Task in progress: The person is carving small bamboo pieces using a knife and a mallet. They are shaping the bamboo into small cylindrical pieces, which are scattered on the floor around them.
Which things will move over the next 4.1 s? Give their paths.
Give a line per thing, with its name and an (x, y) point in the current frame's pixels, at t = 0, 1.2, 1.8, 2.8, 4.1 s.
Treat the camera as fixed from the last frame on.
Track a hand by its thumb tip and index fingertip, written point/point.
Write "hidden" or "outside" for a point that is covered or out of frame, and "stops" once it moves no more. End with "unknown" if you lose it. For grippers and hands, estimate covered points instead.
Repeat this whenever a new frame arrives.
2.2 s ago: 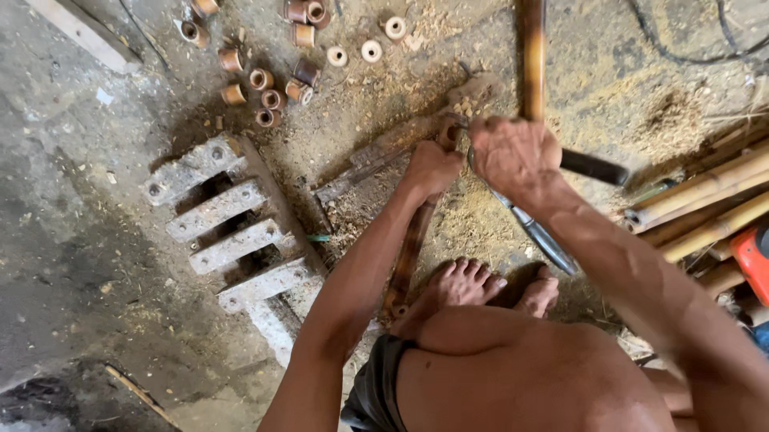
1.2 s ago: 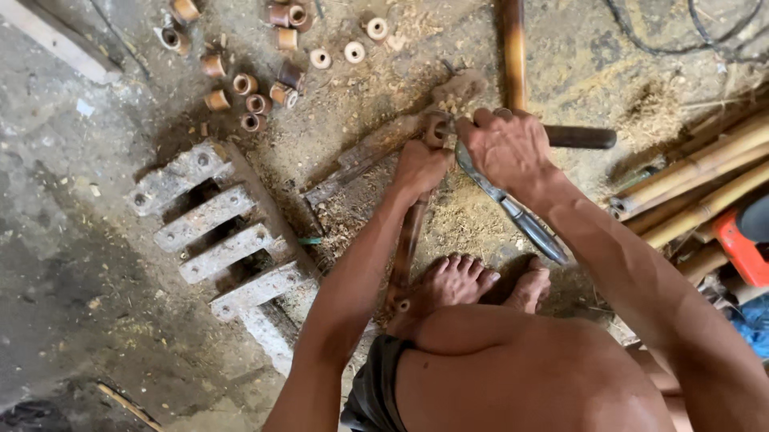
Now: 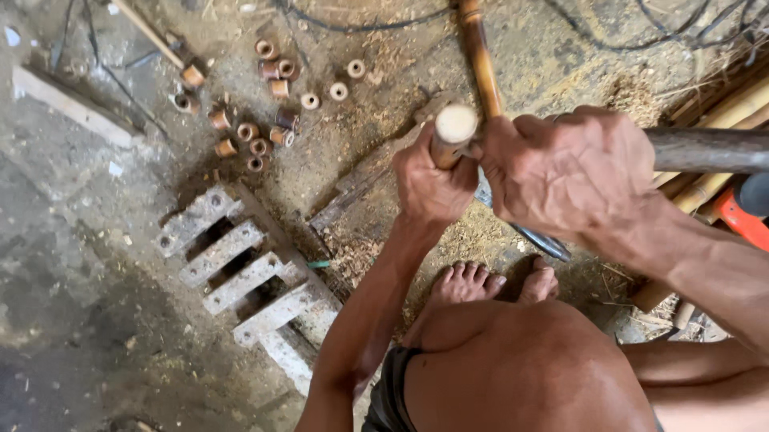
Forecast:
brown bamboo tube with side hole: (447, 146) (454, 154) (457, 155) (435, 190) (439, 142)
short carving knife with black handle: (655, 149) (658, 129) (661, 118) (546, 146) (556, 173)
left hand: (473, 138)/(462, 133) (474, 150)/(458, 148) (472, 155)/(460, 151) (461, 118)/(458, 116) (470, 133)/(460, 136)
right hand: (490, 132)/(514, 142) (493, 155)/(534, 150) (492, 162)/(515, 151) (510, 116)/(536, 168) (533, 159)/(529, 149)

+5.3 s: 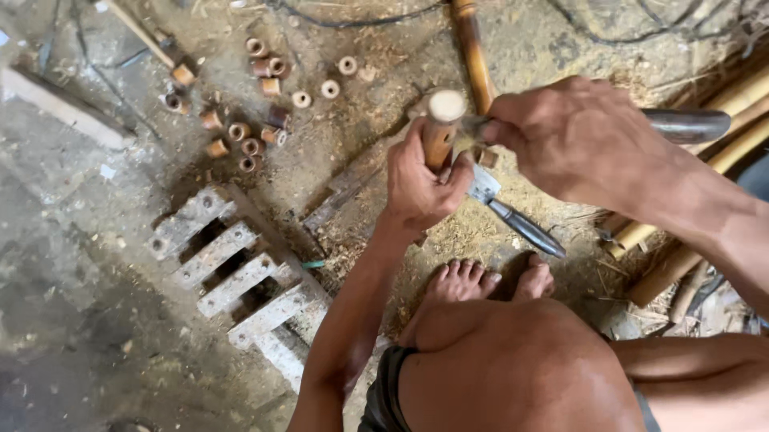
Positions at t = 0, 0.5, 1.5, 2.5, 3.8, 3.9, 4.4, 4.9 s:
brown bamboo tube with side hole: (436, 146) (450, 155) (422, 130) (419, 204) (425, 202) (425, 204) (421, 216) (419, 209)
short carving knife with black handle: (625, 125) (661, 105) (561, 142) (557, 190) stops
small bamboo cylinder: (487, 157) (487, 157) (487, 157) (471, 116) (463, 119) (463, 119) (441, 126) (423, 120)
left hand: (466, 158)/(450, 139) (473, 162)/(468, 150) (447, 118)/(433, 98) (422, 120)/(441, 135) (469, 133)/(452, 117) (469, 131)/(452, 120) (442, 131)/(454, 140) (410, 122)/(448, 147)
right hand: (493, 120)/(514, 162) (511, 162)/(559, 165) (535, 124)/(539, 140) (466, 130)/(473, 99) (470, 127)/(475, 110) (469, 131)/(476, 114) (459, 142)/(472, 105) (475, 173)/(475, 156)

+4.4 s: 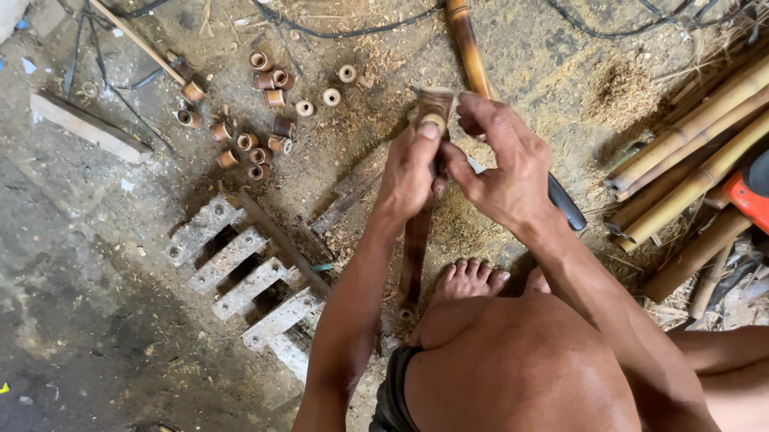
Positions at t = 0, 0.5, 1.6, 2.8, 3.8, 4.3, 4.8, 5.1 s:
brown bamboo tube with side hole: (419, 214) (417, 207) (462, 175) hidden (416, 219) stops
large long-bladed knife: (499, 201) (499, 201) hidden (500, 205) (505, 184) (484, 161) (480, 176) (470, 162)
small bamboo cylinder: (431, 124) (414, 119) (476, 181) (432, 157) (457, 165) (373, 105) (426, 113) (430, 113)
left hand: (436, 129)/(450, 138) (405, 122)/(446, 145) (478, 193)/(468, 182) (452, 163)/(425, 149) (463, 167)/(455, 151) (386, 108)/(369, 93) (429, 122)/(425, 110) (427, 124)/(425, 111)
right hand: (453, 140)/(463, 102) (474, 169)/(472, 153) (488, 184)/(486, 130) (493, 222)/(496, 203) (501, 198)/(505, 186) (478, 177)/(468, 155) (471, 172)/(470, 176) (457, 163)/(461, 171)

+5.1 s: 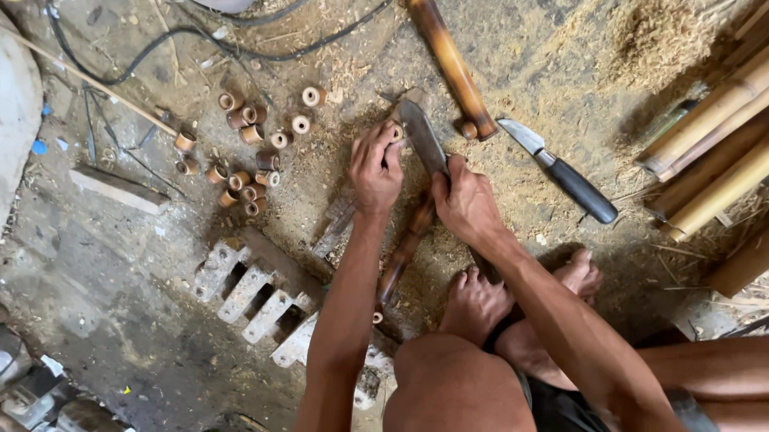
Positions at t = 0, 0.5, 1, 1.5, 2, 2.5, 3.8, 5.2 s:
large long-bladed knife: (447, 180) (440, 162) (440, 161) (440, 159) (437, 154) (425, 145) (441, 155) (416, 140)
right hand: (436, 180)/(443, 186) (436, 163)/(435, 165) (435, 164)/(441, 169) (433, 162)/(439, 166) (434, 158)/(435, 165) (425, 154)/(426, 164) (424, 154)/(439, 155) (410, 153)/(420, 134)

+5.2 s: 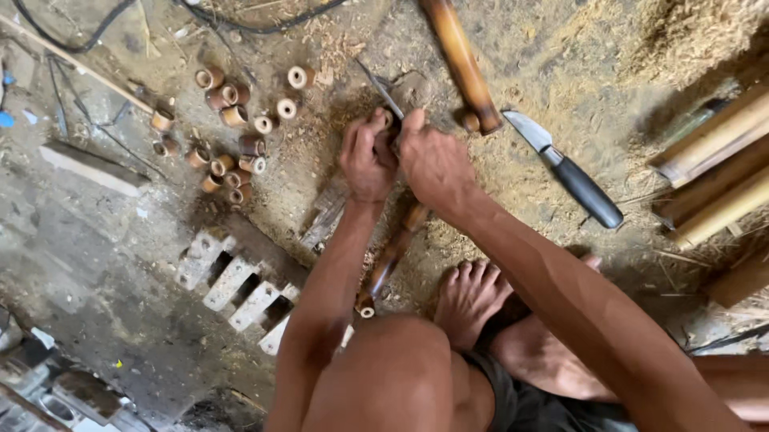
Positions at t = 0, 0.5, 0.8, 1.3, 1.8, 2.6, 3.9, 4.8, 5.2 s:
large long-bladed knife: (412, 130) (428, 153) (429, 153) (426, 152) (429, 155) (431, 168) (435, 181) (439, 180) (433, 166)
right hand: (404, 145)/(417, 123) (403, 147)/(420, 146) (416, 150)/(424, 152) (413, 149)/(421, 149) (411, 153)/(426, 154) (427, 162)/(426, 164) (425, 176)/(429, 176) (430, 176)/(434, 177) (425, 163)/(429, 166)

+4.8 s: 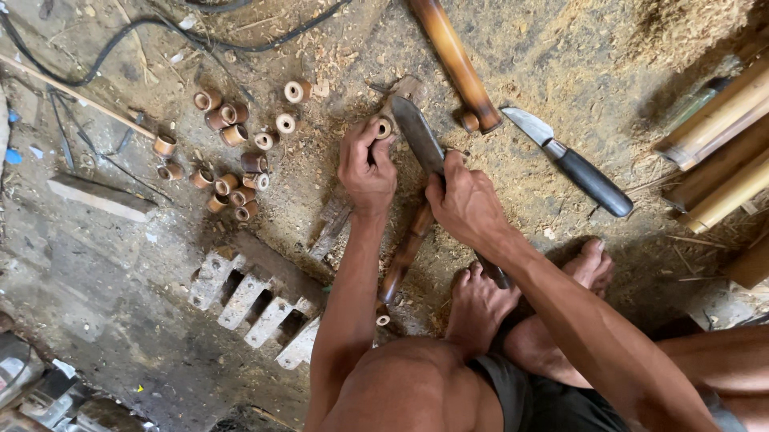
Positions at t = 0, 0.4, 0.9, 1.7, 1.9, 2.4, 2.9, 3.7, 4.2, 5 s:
large long-bladed knife: (443, 182) (436, 169) (438, 167) (435, 163) (432, 156) (438, 156) (439, 161) (424, 141) (435, 165) (429, 168)
right hand: (434, 180)/(439, 180) (428, 167)/(432, 170) (431, 164)/(433, 167) (432, 166)/(431, 168) (432, 163)/(432, 167) (415, 163)/(433, 154) (424, 164)/(437, 162) (413, 150)/(421, 134) (420, 167)/(431, 165) (421, 171)/(421, 169)

